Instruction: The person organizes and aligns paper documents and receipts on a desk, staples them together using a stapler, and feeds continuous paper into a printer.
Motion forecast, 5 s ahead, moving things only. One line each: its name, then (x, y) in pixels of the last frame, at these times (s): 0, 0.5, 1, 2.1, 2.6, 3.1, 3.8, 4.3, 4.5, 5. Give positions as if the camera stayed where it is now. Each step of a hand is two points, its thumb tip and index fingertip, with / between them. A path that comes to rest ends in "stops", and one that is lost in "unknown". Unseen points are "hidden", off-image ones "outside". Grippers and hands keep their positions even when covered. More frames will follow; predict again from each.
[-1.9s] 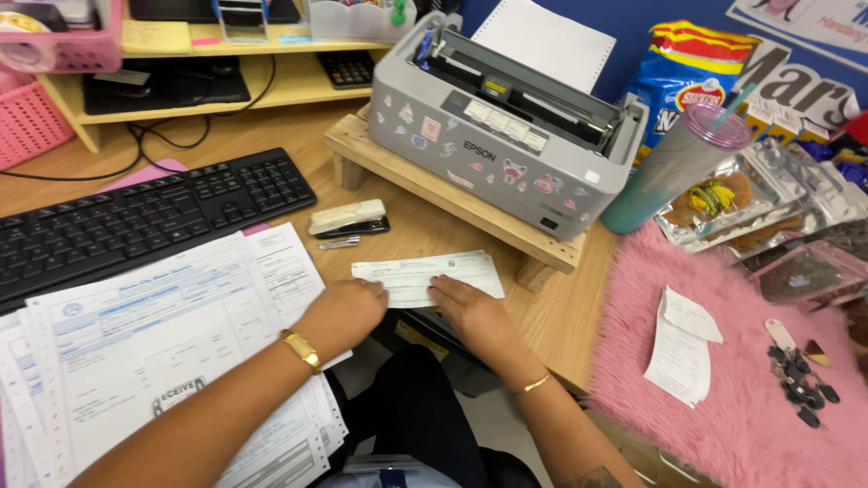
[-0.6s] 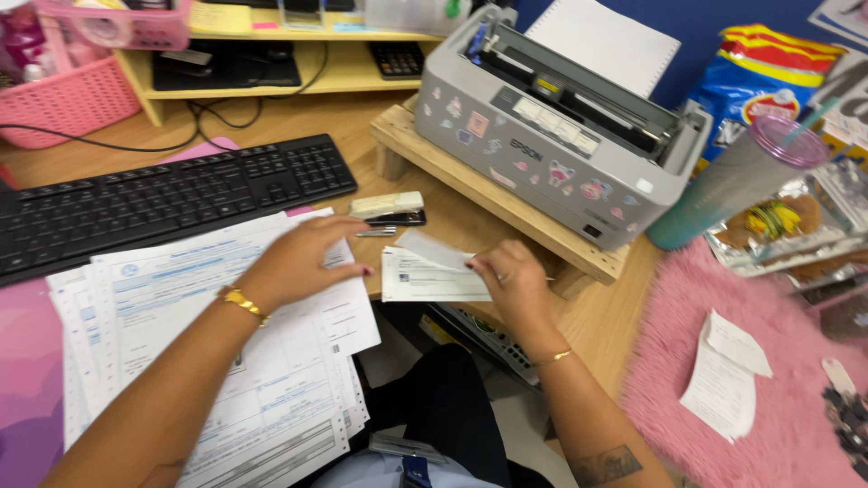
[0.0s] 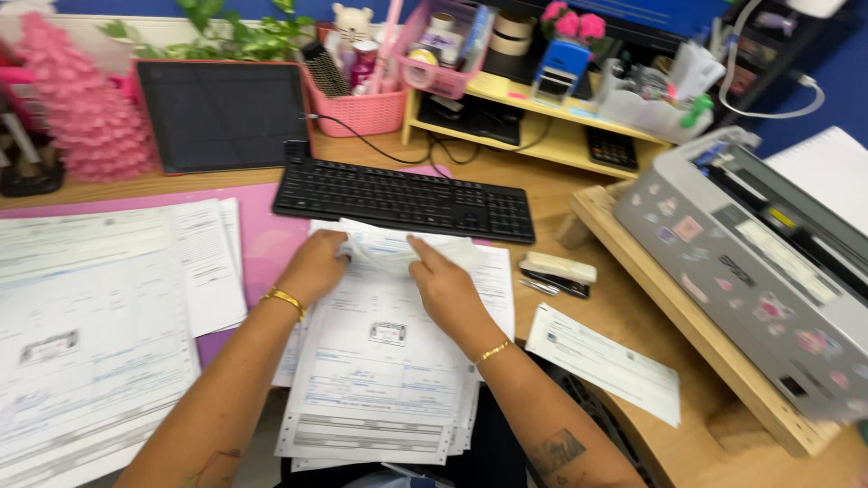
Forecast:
pale green check: (410, 251) (410, 247) (416, 249) (413, 251) (406, 245) (407, 244) (408, 241) (206, 211) (54, 189) (20, 255)
stamped voucher set with attached forms: (384, 346) (393, 348) (390, 351) (394, 347) (392, 345) (383, 349) (373, 339) (270, 320) (48, 334) (87, 355)
cream and black stapler: (557, 274) (557, 274) (557, 274) (557, 274) (488, 198) (306, 224) (290, 251) (288, 169) (192, 193) (136, 266)
left hand: (346, 256)/(349, 237) (338, 242)/(344, 238) (347, 255)/(341, 231) (345, 257)/(338, 228) (346, 264)/(353, 249) (348, 267)/(354, 251) (343, 309)/(341, 282) (264, 290)/(268, 254) (19, 311)/(9, 264) (25, 324)/(11, 299)
right hand: (416, 273)/(415, 267) (412, 267)/(396, 250) (418, 264)/(406, 246) (442, 273)/(456, 232) (484, 179)/(487, 173) (281, 230)/(299, 226) (268, 259)/(291, 254) (298, 136)/(276, 153) (204, 133)/(180, 167) (120, 249)/(127, 248)

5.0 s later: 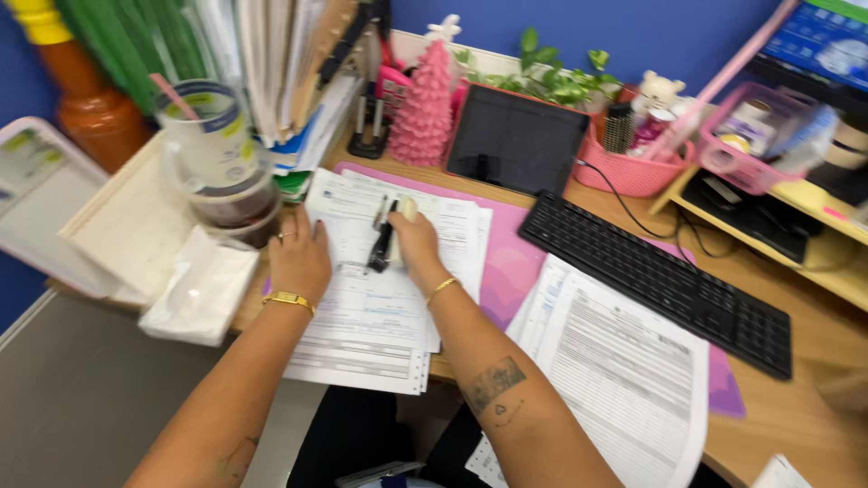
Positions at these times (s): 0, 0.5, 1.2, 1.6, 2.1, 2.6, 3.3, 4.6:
pale green check: (366, 201) (394, 200) stops
stamped voucher set with attached forms: (369, 287) (450, 301) stops
cream and black stapler: (392, 230) (608, 300) (586, 300) (378, 242) (397, 262) (582, 314) (588, 279) (714, 406)
gray tabular tax form set: (617, 380) (599, 408) (569, 391) (347, 286) (332, 309) (320, 290) stops
left hand: (319, 242)/(317, 221) (544, 294)/(555, 270) (538, 301)/(539, 274) (311, 209)/(311, 181) (377, 235)/(402, 203) (546, 293)/(552, 269) stops
right hand: (391, 214)/(391, 215) (601, 272)/(593, 278) (580, 272)/(574, 272) (368, 216)/(363, 220) (395, 238)/(395, 239) (573, 293)/(584, 295) (596, 254)/(627, 238) (564, 270)/(569, 274)

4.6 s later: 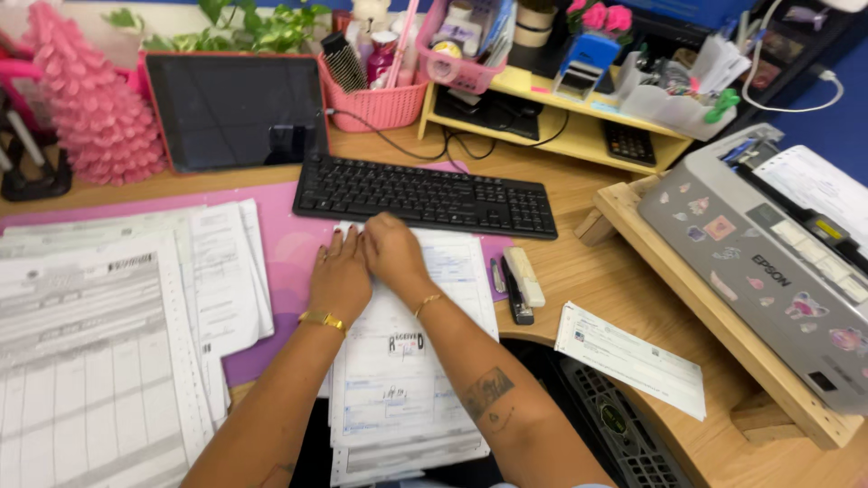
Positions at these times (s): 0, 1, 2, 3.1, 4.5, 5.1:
short perforated voucher sheet: (818, 190) (818, 190) (818, 190) (818, 190) outside outside
left hand: (360, 262)/(361, 234) (428, 407)/(460, 360) (417, 427)/(444, 368) (418, 418)/(435, 371) (776, 206)/(808, 197) (808, 140)/(790, 110)
right hand: (366, 233)/(372, 235) (479, 248)/(487, 209) (480, 249)/(488, 211) (474, 249)/(490, 201) (855, 207)/outside outside

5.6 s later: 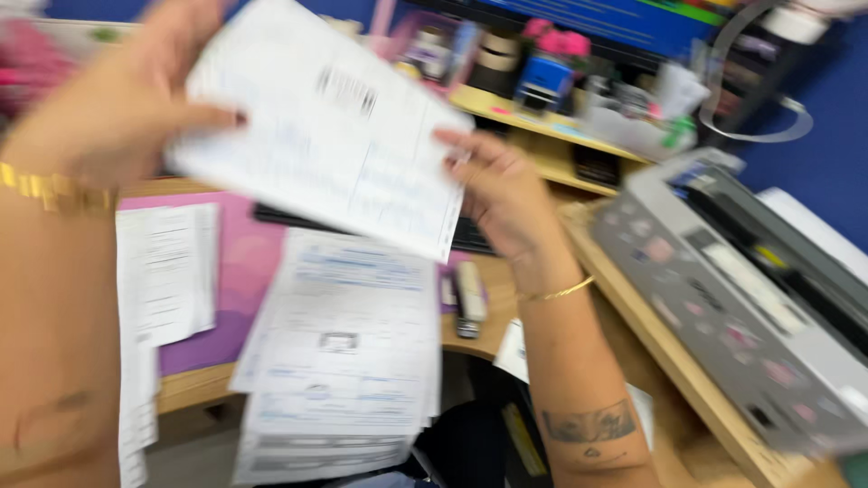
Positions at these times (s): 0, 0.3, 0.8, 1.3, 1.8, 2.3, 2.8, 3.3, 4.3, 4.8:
short perforated voucher sheet: (325, 122) (233, 300) (65, 335) outside stops
perforated voucher sheet with received stamp: (346, 325) (346, 325) (346, 325) (346, 325) (346, 325) (346, 325) (323, 271) (370, 202) (852, 148) (833, 185)
left hand: (228, 128)/(239, 17) (183, 328)/(178, 303) outside (136, 348)/(151, 312) (273, 467)/(314, 386) (266, 480)/(311, 405) (252, 269)/(276, 241) (334, 239)/(327, 197) (754, 153)/(733, 148) (737, 180)/(713, 158)
right hand: (455, 170)/(443, 139) (298, 310)/(291, 288) (143, 327)/(136, 280) (208, 337)/(228, 288) (318, 333)/(335, 290) (313, 338)/(328, 294) (393, 324)/(393, 266) (428, 275)/(427, 264) outside (851, 277)/outside

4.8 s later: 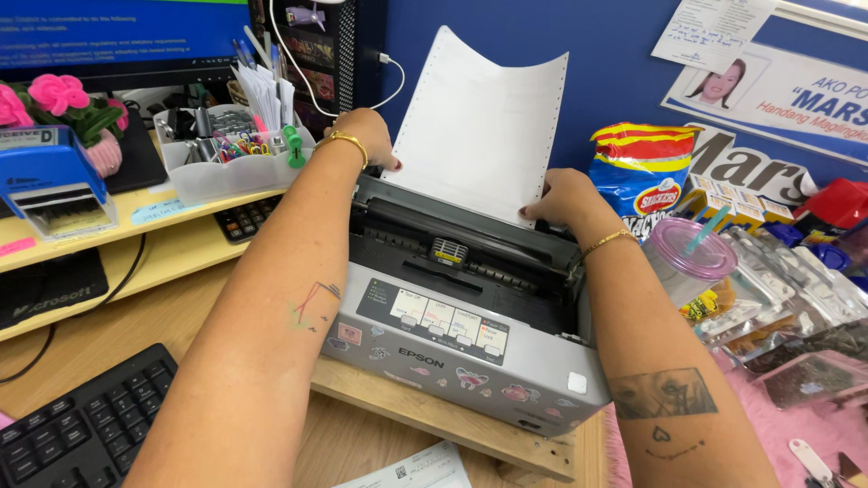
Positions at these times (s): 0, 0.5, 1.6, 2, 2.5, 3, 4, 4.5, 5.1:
perforated voucher sheet with received stamp: (475, 129) (457, 179) (477, 186) (455, 192) (455, 192) (455, 192) (455, 192) hidden hidden
left hand: (400, 167)/(368, 148) (491, 228)/(467, 189) (533, 277)/(501, 220) (555, 438)/(598, 406) (549, 440)/(596, 412) outside outside unknown
right hand: (525, 217)/(547, 203) (501, 484)/(502, 359) (618, 276)/(603, 278) (599, 263)/(599, 280) (583, 260)/(583, 285) (118, 439)/(109, 422) outside/(70, 455) outside unknown

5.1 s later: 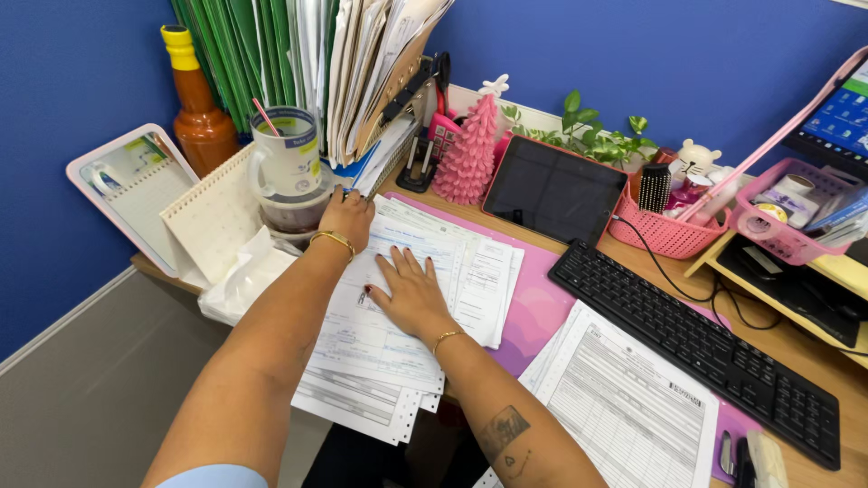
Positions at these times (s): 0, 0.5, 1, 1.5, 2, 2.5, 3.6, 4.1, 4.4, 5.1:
gray tabular tax form set: (350, 397) (350, 397) (420, 57) (444, 181) (442, 207) (473, 118) (453, 106) (462, 119) (470, 116) (524, 193)
short perforated voucher sheet: (373, 298) (367, 295) (412, 184) (426, 248) (427, 268) (449, 237) (440, 227) (443, 232) (444, 231) (584, 209)
left hand: (366, 219)/(372, 198) (329, 272)/(332, 249) (364, 200)/(299, 143) (381, 243)/(377, 197) (361, 192)/(365, 191) (372, 209)/(382, 197) (347, 230)/(346, 229) (341, 205)/(345, 208) (365, 214)/(349, 208) (525, 273)/(522, 248)
right hand: (368, 289)/(380, 256) (365, 283)/(368, 230) (486, 226)/(483, 211) (478, 241)/(479, 214) (490, 215)/(484, 212) (492, 242)/(482, 233) (499, 205)/(489, 198) (509, 208)/(497, 201) (509, 211)/(498, 200) (582, 281)/(570, 273)

